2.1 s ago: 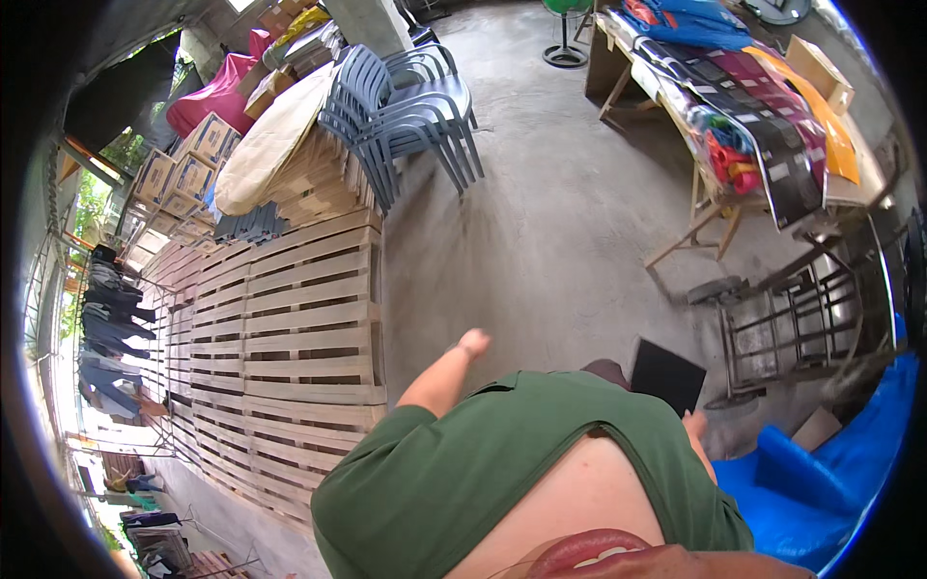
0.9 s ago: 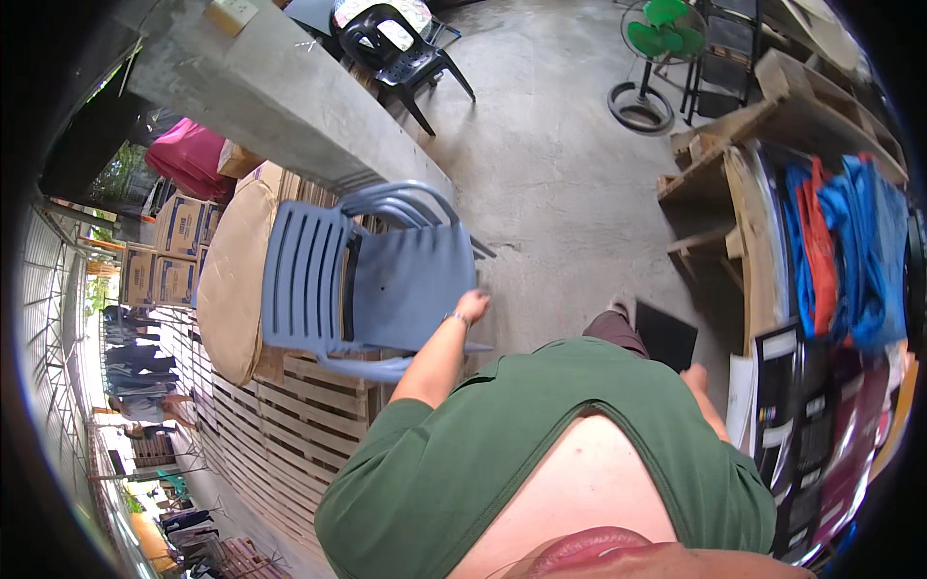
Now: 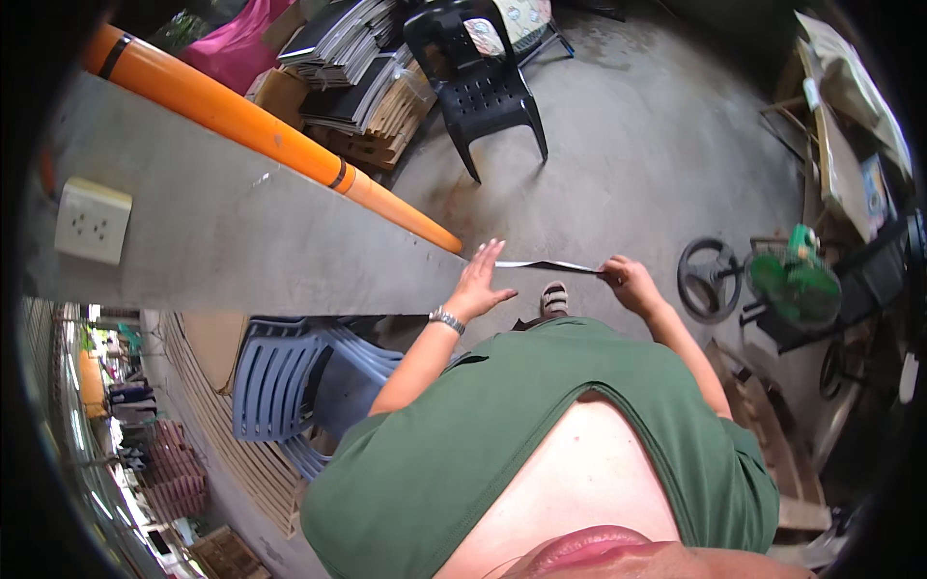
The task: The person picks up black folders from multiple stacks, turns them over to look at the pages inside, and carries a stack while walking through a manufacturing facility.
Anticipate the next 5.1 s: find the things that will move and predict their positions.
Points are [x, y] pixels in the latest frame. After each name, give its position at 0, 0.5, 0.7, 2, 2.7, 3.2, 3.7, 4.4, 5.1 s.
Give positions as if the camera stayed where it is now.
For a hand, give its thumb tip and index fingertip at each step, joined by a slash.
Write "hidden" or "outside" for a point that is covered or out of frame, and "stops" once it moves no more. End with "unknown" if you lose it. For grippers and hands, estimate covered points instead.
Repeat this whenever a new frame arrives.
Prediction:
single black board with white back: [550, 266] [498, 146] [429, 154] [360, 112] [349, 113] [362, 131] [354, 119] [344, 108] [344, 108]
black plastic chair: [481, 90] [481, 90] [481, 90] [492, 66] [510, 62] stops
stack of black boards with white margins: [330, 29] [330, 29] [330, 29] [330, 29] [330, 29] [330, 29] [330, 29] [311, 13] [308, 16]
left hand: [508, 281]/[502, 243] [475, 163]/[470, 169] [432, 177]/[429, 195] [346, 134]/[350, 141] [335, 136]/[341, 133] [354, 147]/[363, 149] [332, 127]/[341, 143] [299, 62]/[307, 71] [276, 83]/[288, 93]
right hand: [603, 277]/[603, 273] [588, 113]/[587, 113] [548, 62]/[548, 63] [531, 17]/[540, 18] [485, 53]/[483, 34] [410, 69]/[411, 62] [382, 25]/[386, 20] outside/[389, 4] [371, 18]/[374, 22]

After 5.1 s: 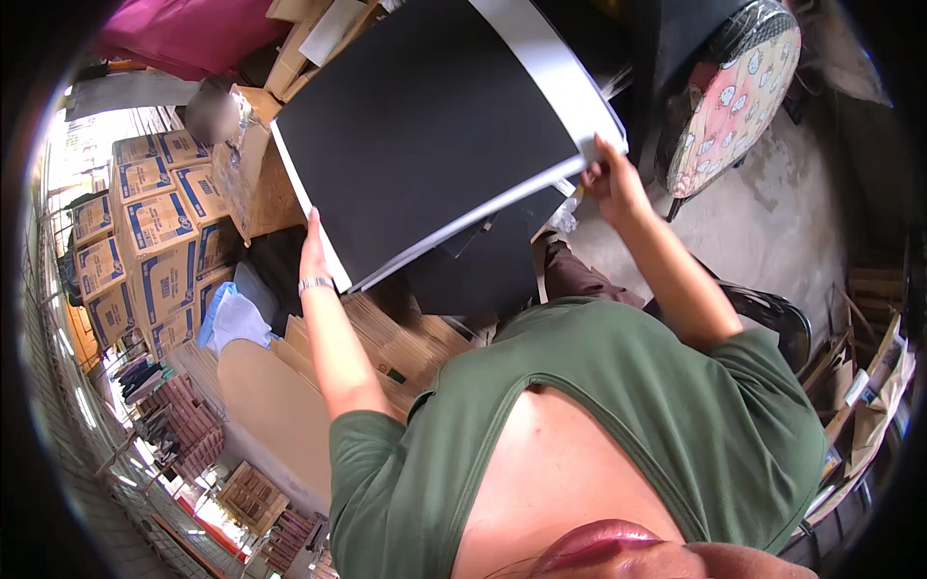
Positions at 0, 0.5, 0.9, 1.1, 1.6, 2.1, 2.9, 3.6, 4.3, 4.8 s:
stack of black boards with white margins: [435, 138] [448, 222] [437, 260] [425, 299] [302, 438] [336, 426] [302, 410] stops
bundle of black boards tied with a wide white strap: hidden [389, 104] [389, 104] [389, 104] [389, 104] [389, 104] [452, 124] [417, 93] [467, 192] [303, 184]
left hand: [315, 207]/[343, 211] [373, 294]/[396, 285] [381, 299]/[387, 287] [377, 346]/[382, 332] [330, 498]/[336, 487] [367, 469]/[362, 481] [411, 194]/[426, 188] [372, 189]/[383, 190] [363, 249]/[385, 247] [216, 271]/[228, 264]
right hand: [599, 138]/[598, 146] [649, 146]/[624, 178] [613, 142]/[611, 148] [598, 179]/[596, 172] [289, 382]/[305, 351] [320, 367]/[317, 351] [532, 110]/[545, 118] [462, 103]/[481, 108] [590, 160]/[596, 170] [351, 140]/[383, 116]

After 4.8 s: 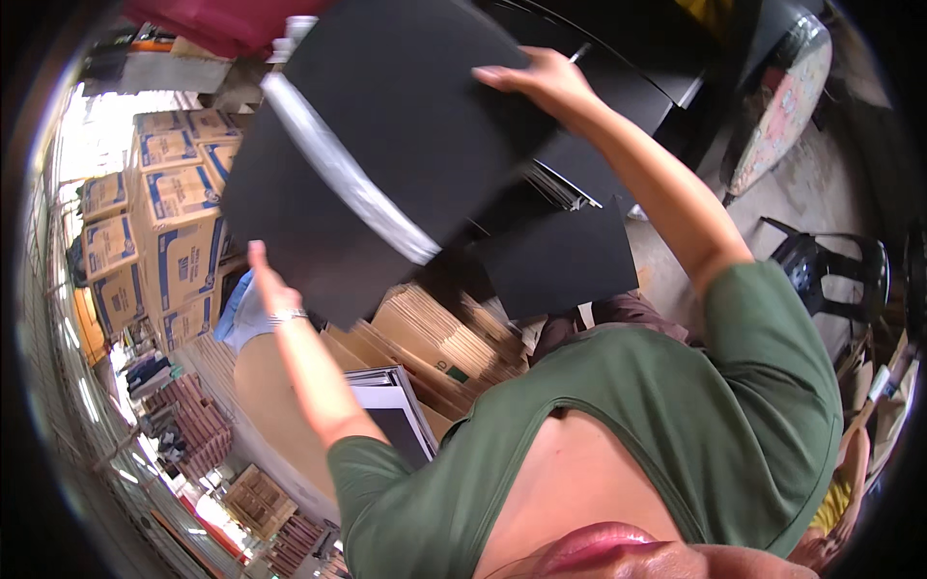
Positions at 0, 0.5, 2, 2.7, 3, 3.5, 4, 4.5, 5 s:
single black board with white back: [558, 261] [558, 261] [558, 261] [558, 261] [558, 261] [563, 257] [504, 328] [490, 328] [396, 314]
bundle of black boards tied with a wide white strap: [380, 145] [330, 103] [324, 125] stops
thin bunch of loose black sheets: hidden [636, 37] [605, 36] [586, 100] [571, 147] [524, 164] [529, 160] [502, 175] [512, 312]
left hand: [257, 243]/[269, 239] [340, 189]/[297, 180] [492, 283]/[484, 274] [485, 305]/[485, 304] [487, 279]/[485, 276] [514, 277]/[506, 276] [490, 342]/[493, 333] [448, 351]/[430, 341] [376, 332]/[363, 331]
right hand: [485, 80]/[502, 70] [393, 62]/[412, 49] [598, 21]/[598, 7] [597, 30]/[582, 9] [592, 103]/[573, 86] [591, 173]/[583, 170] [572, 188]/[567, 181] [520, 228]/[511, 222] [598, 330]/[588, 322]

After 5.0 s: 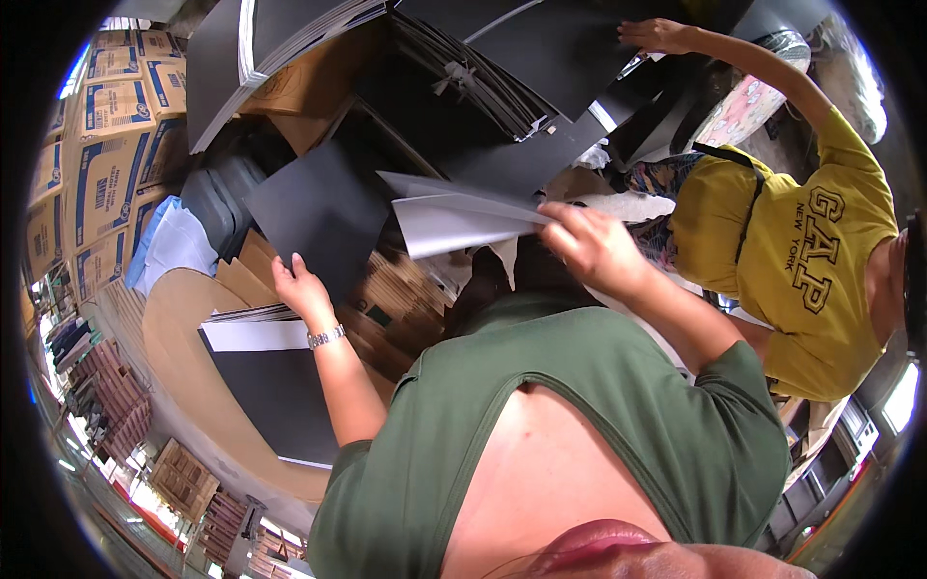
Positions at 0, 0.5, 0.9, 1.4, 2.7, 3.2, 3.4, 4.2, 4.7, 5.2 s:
single black board with white back: [322, 214] [331, 218] [337, 204] [348, 185] [348, 196] [374, 177] [394, 172] [586, 77] [604, 94] [611, 92]
thin bunch of loose black sheets: [463, 213] [516, 204] stops
left hand: [294, 254]/[279, 254] [292, 259]/[281, 255] [294, 247]/[285, 243] [289, 233]/[281, 229] [283, 246]/[274, 241] [282, 231]/[270, 226] [291, 221]/[281, 210] [447, 22]/[442, 19] [469, 32]/[461, 30] [480, 39]/[475, 32]
right hand: [559, 245]/[550, 232] [520, 179]/[522, 186] [569, 71]/[569, 78] [567, 52]/[551, 58] [562, 52]/[567, 63] [565, 63]/[572, 73] [556, 84]/[563, 93] [642, 177]/[644, 162] [690, 193]/[690, 187] [687, 174]/[685, 156]

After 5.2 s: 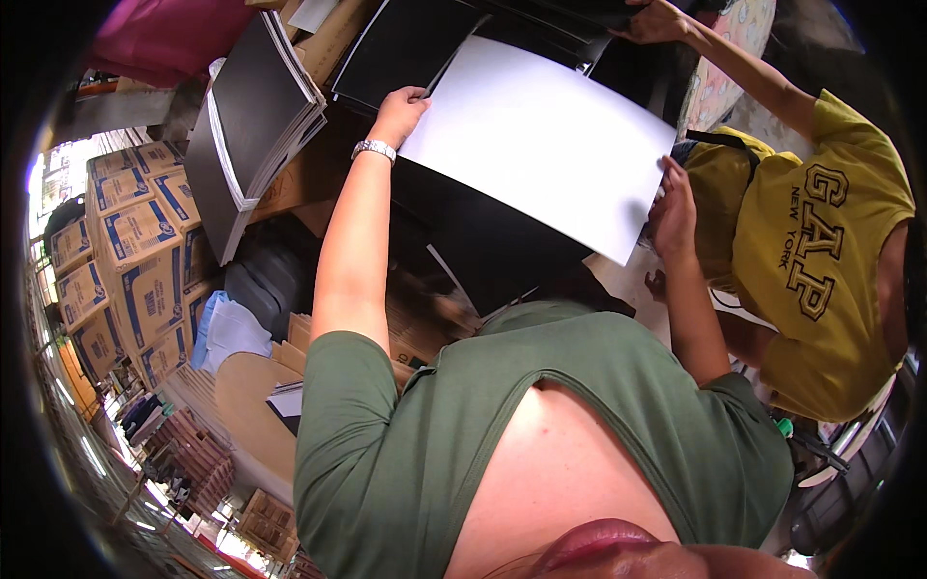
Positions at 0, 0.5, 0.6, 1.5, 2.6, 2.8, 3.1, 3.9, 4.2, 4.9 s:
single black board with white back: [539, 145] [557, 115] [551, 118] [480, 66] stops
bunch of loose black boards: hidden hidden hidden [557, 11] [562, 10] [557, 7] [545, 14] outside outside [172, 274]
left hand: [431, 100]/[426, 93] [418, 114]/[418, 103] [413, 115]/[415, 104] [438, 120]/[414, 91] [437, 122]/[412, 94] [439, 122]/[414, 93] [440, 121]/[416, 93] [371, 6]/[419, 10] [370, 32]/[408, 12] [224, 223]/[227, 142]
right hand: [667, 180]/[663, 158] [652, 155]/[667, 138] [649, 155]/[667, 139] [585, 81]/[594, 72] outside outside/[602, 4] [583, 2]/[579, 9] outside [394, 99]/[419, 29] [582, 47]/[589, 56]

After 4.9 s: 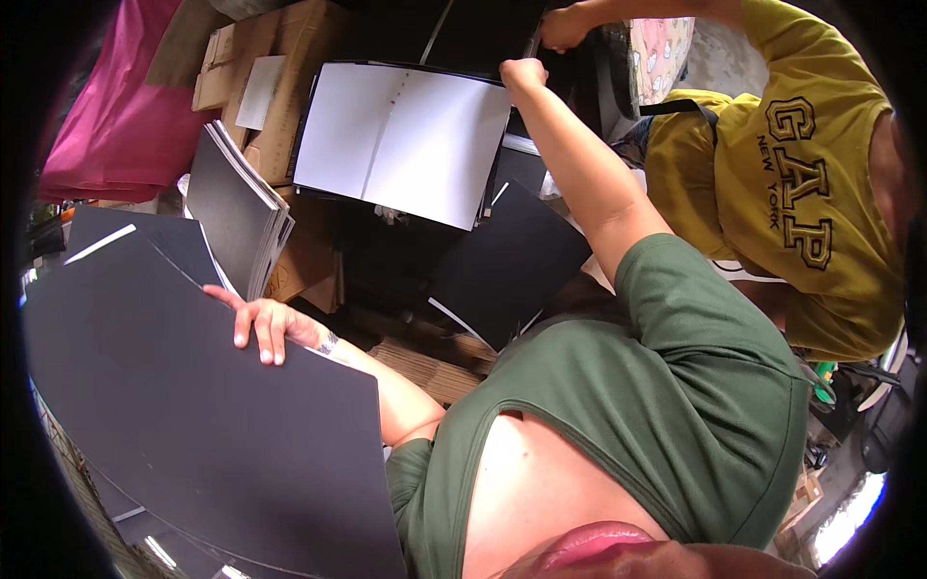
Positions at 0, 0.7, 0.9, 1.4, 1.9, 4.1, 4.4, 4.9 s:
bunch of loose black boards: [203, 398] [230, 452] [229, 452] [234, 449] [240, 451] [248, 455] [259, 469] [265, 474]
left hand: [232, 348]/[210, 280] [246, 401]/[212, 348] [249, 403]/[214, 347] [250, 396]/[216, 344] [254, 399]/[221, 345] [256, 392]/[223, 349] [266, 411]/[232, 369] [268, 411]/[234, 372]
right hand: [507, 63]/[519, 68] [507, 36]/[505, 41] [517, 35]/[513, 42] [513, 38]/[503, 34] [515, 44]/[517, 40] [530, 10]/[538, 14] [498, 3]/[504, 3] [512, 1]/[497, 3]

